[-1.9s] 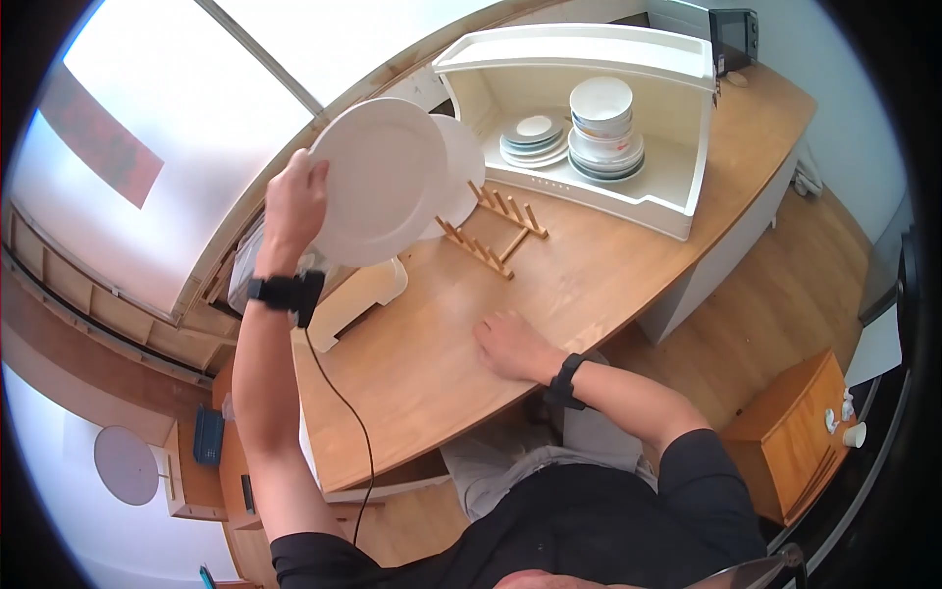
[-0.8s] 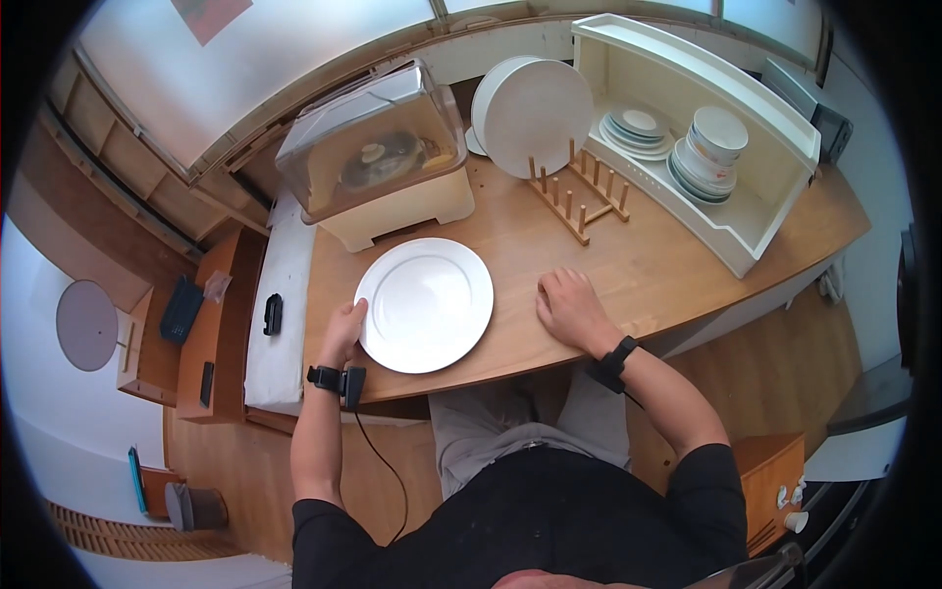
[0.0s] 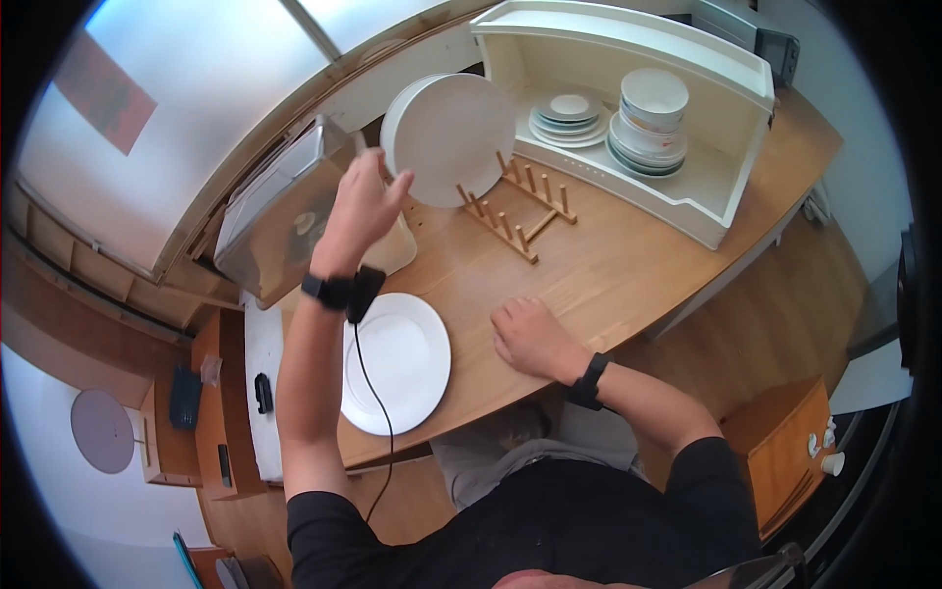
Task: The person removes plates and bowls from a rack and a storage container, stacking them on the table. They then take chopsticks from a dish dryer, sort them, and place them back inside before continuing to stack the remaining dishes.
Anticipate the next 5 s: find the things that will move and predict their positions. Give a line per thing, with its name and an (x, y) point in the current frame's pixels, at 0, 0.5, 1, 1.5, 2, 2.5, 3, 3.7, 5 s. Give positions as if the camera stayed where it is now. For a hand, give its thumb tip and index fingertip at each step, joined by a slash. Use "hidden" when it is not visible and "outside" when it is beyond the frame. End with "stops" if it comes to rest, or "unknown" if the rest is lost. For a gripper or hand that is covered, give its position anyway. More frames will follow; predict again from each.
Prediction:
large smooth white plate: (455, 140) (451, 142) (402, 121) (369, 351) (387, 350) (387, 358) (439, 381) stops
white plate with thin dark rim line: (393, 118) (393, 118) (393, 118) (393, 118) (393, 118) (393, 118) (393, 118) (439, 137) (367, 355)
left hand: (405, 175)/(382, 160) (415, 120)/(403, 121) (332, 109)/(327, 115) (300, 345)/(309, 347) (321, 349)/(333, 352) (325, 353)/(326, 363) (336, 338)/(324, 349) (416, 109)/(390, 100) (307, 362)/(320, 359)

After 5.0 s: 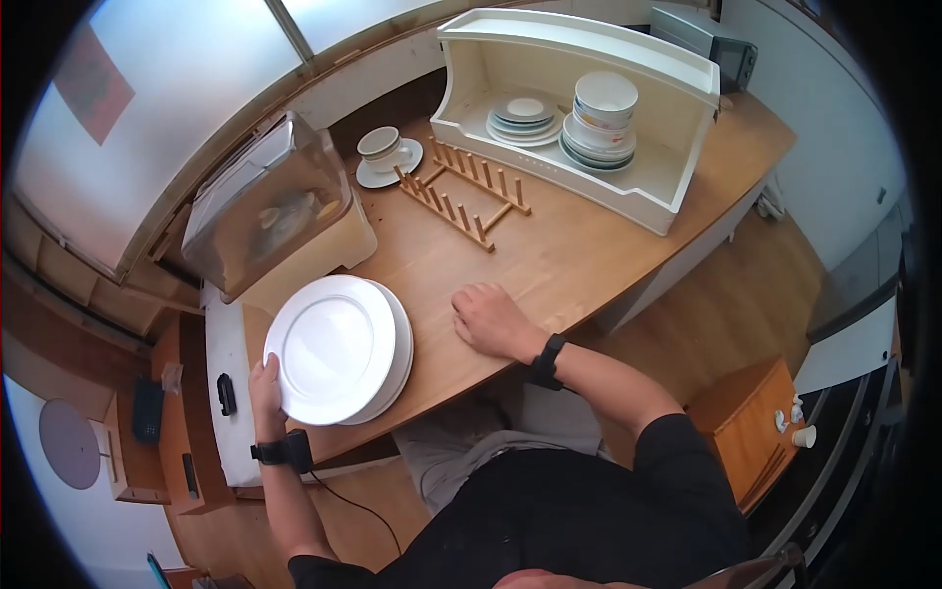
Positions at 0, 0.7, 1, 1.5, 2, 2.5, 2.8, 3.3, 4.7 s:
white plate with thin dark rim line: (330, 349) (335, 348) (338, 347) (343, 347) (357, 339) (350, 339) (352, 341) (351, 345) (361, 342)
left hand: (271, 353)/(284, 351) (283, 356)/(287, 366) (293, 359)/(289, 371) (297, 358)/(300, 357) (298, 362)/(304, 359) (301, 372)/(299, 361) (301, 371)/(299, 362) (303, 371)/(304, 361) (312, 371)/(311, 358)

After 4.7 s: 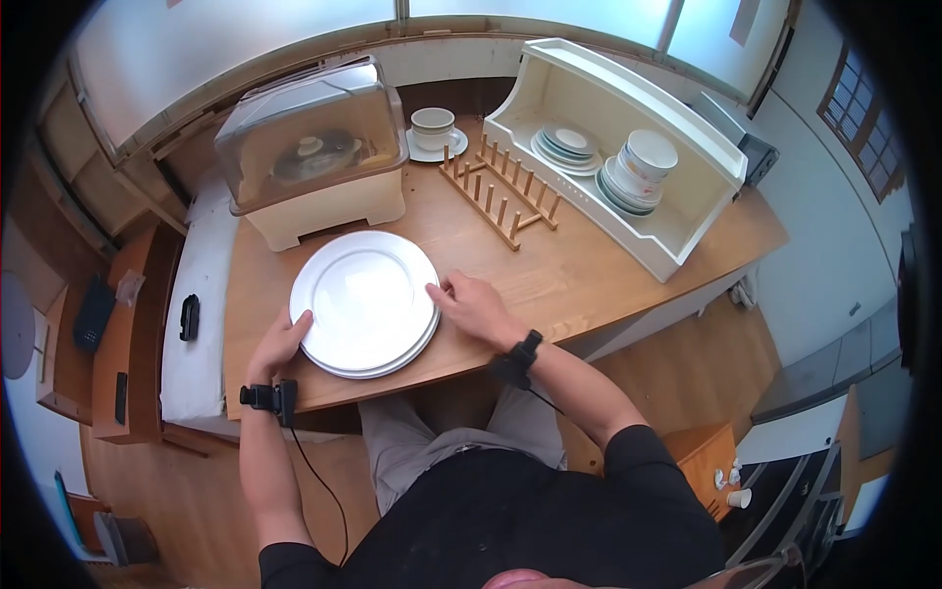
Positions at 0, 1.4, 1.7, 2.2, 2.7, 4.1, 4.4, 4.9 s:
white plate with thin dark rim line: (365, 300) (425, 272) (496, 149) (476, 115) stops
right hand: (432, 292)/(451, 289) (473, 242)/(471, 240) (558, 118)/(555, 115) (508, 87)/(506, 87) (494, 74)/(497, 74) (493, 82)/(492, 79) (493, 85)/(485, 62) (511, 94)/(510, 70)

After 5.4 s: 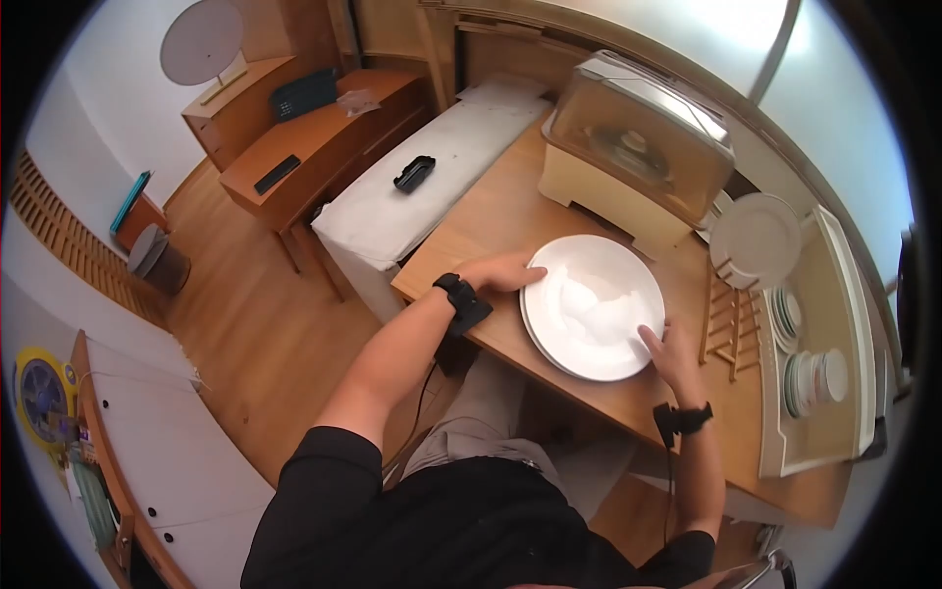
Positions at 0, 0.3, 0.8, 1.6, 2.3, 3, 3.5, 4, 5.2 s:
large smooth white plate: (595, 306) (597, 308) (603, 314) (707, 322) (773, 282) (759, 268) stops
black stapler-like device: (414, 174) (414, 174) (414, 174) (414, 174) (414, 174) (421, 169) (413, 172) (382, 183) (351, 195)
left hand: (544, 273)/(546, 260) (546, 269)/(549, 263) (538, 266)/(539, 265) (538, 269)/(544, 267) (510, 246)/(507, 252) (427, 179)/(413, 169) (416, 189)/(398, 178) (387, 198)/(370, 188) (351, 213)/(333, 202)
right hand: (646, 329)/(662, 325) (645, 333)/(650, 339) (657, 341)/(654, 343) (763, 324)/(759, 313) (817, 270)/(815, 259) (798, 255)/(802, 241) (796, 276)/(815, 255) (808, 312)/(833, 297) (698, 426)/(717, 403)

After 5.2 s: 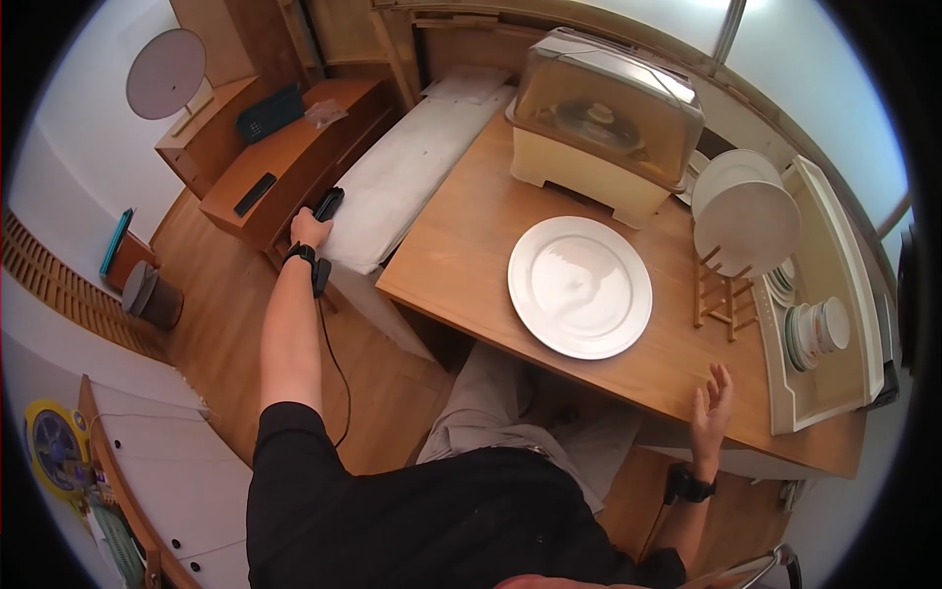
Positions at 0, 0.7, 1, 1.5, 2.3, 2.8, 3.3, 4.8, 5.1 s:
black stapler-like device: (328, 205) (326, 207) (325, 210) (359, 332) (576, 443) (646, 531) outside outside outside
left hand: (330, 223)/(311, 214) (329, 223)/(307, 215) (328, 226)/(306, 219) (364, 347)/(347, 342) (539, 449)/(550, 417) (570, 456)/(585, 441) (560, 434)/(566, 424) (481, 262)/(472, 280) (483, 248)/(478, 270)
right hand: (701, 391)/(718, 365) (686, 393)/(702, 371) (687, 391)/(700, 371) (691, 392)/(702, 374) (582, 452)/(589, 439) (641, 541)/(637, 538) outside (699, 365)/(695, 374) (681, 366)/(682, 375)

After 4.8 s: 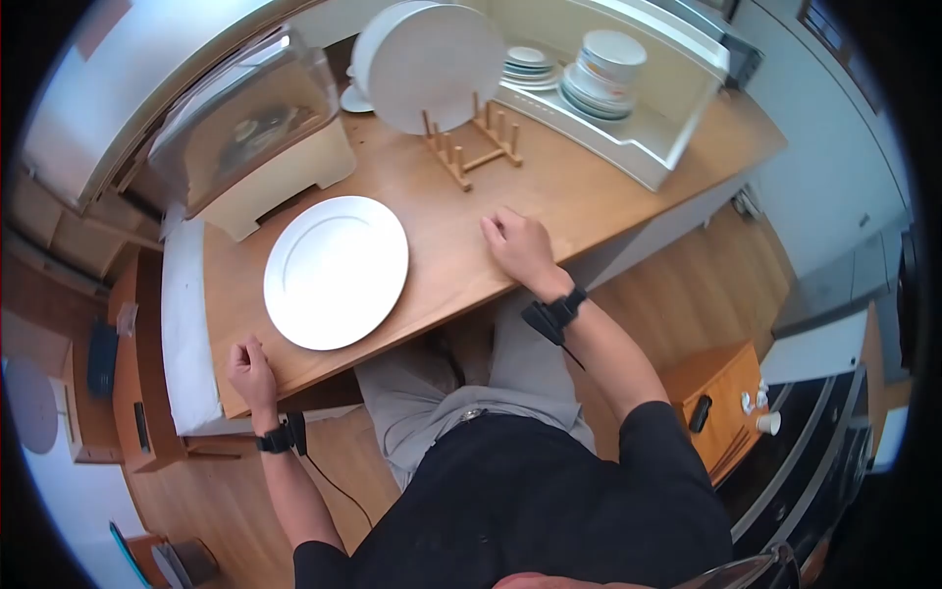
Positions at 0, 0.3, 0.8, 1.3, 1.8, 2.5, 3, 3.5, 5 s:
large white rimmed plate: (336, 272) (336, 272) (336, 272) (336, 272) (336, 272) (335, 270) (345, 252) (360, 238) (443, 79)
left hand: (249, 336)/(260, 353) (246, 324)/(259, 342) (261, 331)/(267, 340) (269, 323)/(273, 330) (278, 324)/(277, 327) (283, 330)/(273, 311) (287, 332)/(274, 308) stops
right hand: (484, 221)/(494, 229) (471, 238)/(482, 243) (470, 241)/(482, 241) (472, 242)/(482, 246) (476, 246)/(484, 246) (386, 257)/(398, 264) (399, 237)/(398, 232) (397, 206)/(397, 197) (446, 31)/(443, 21)

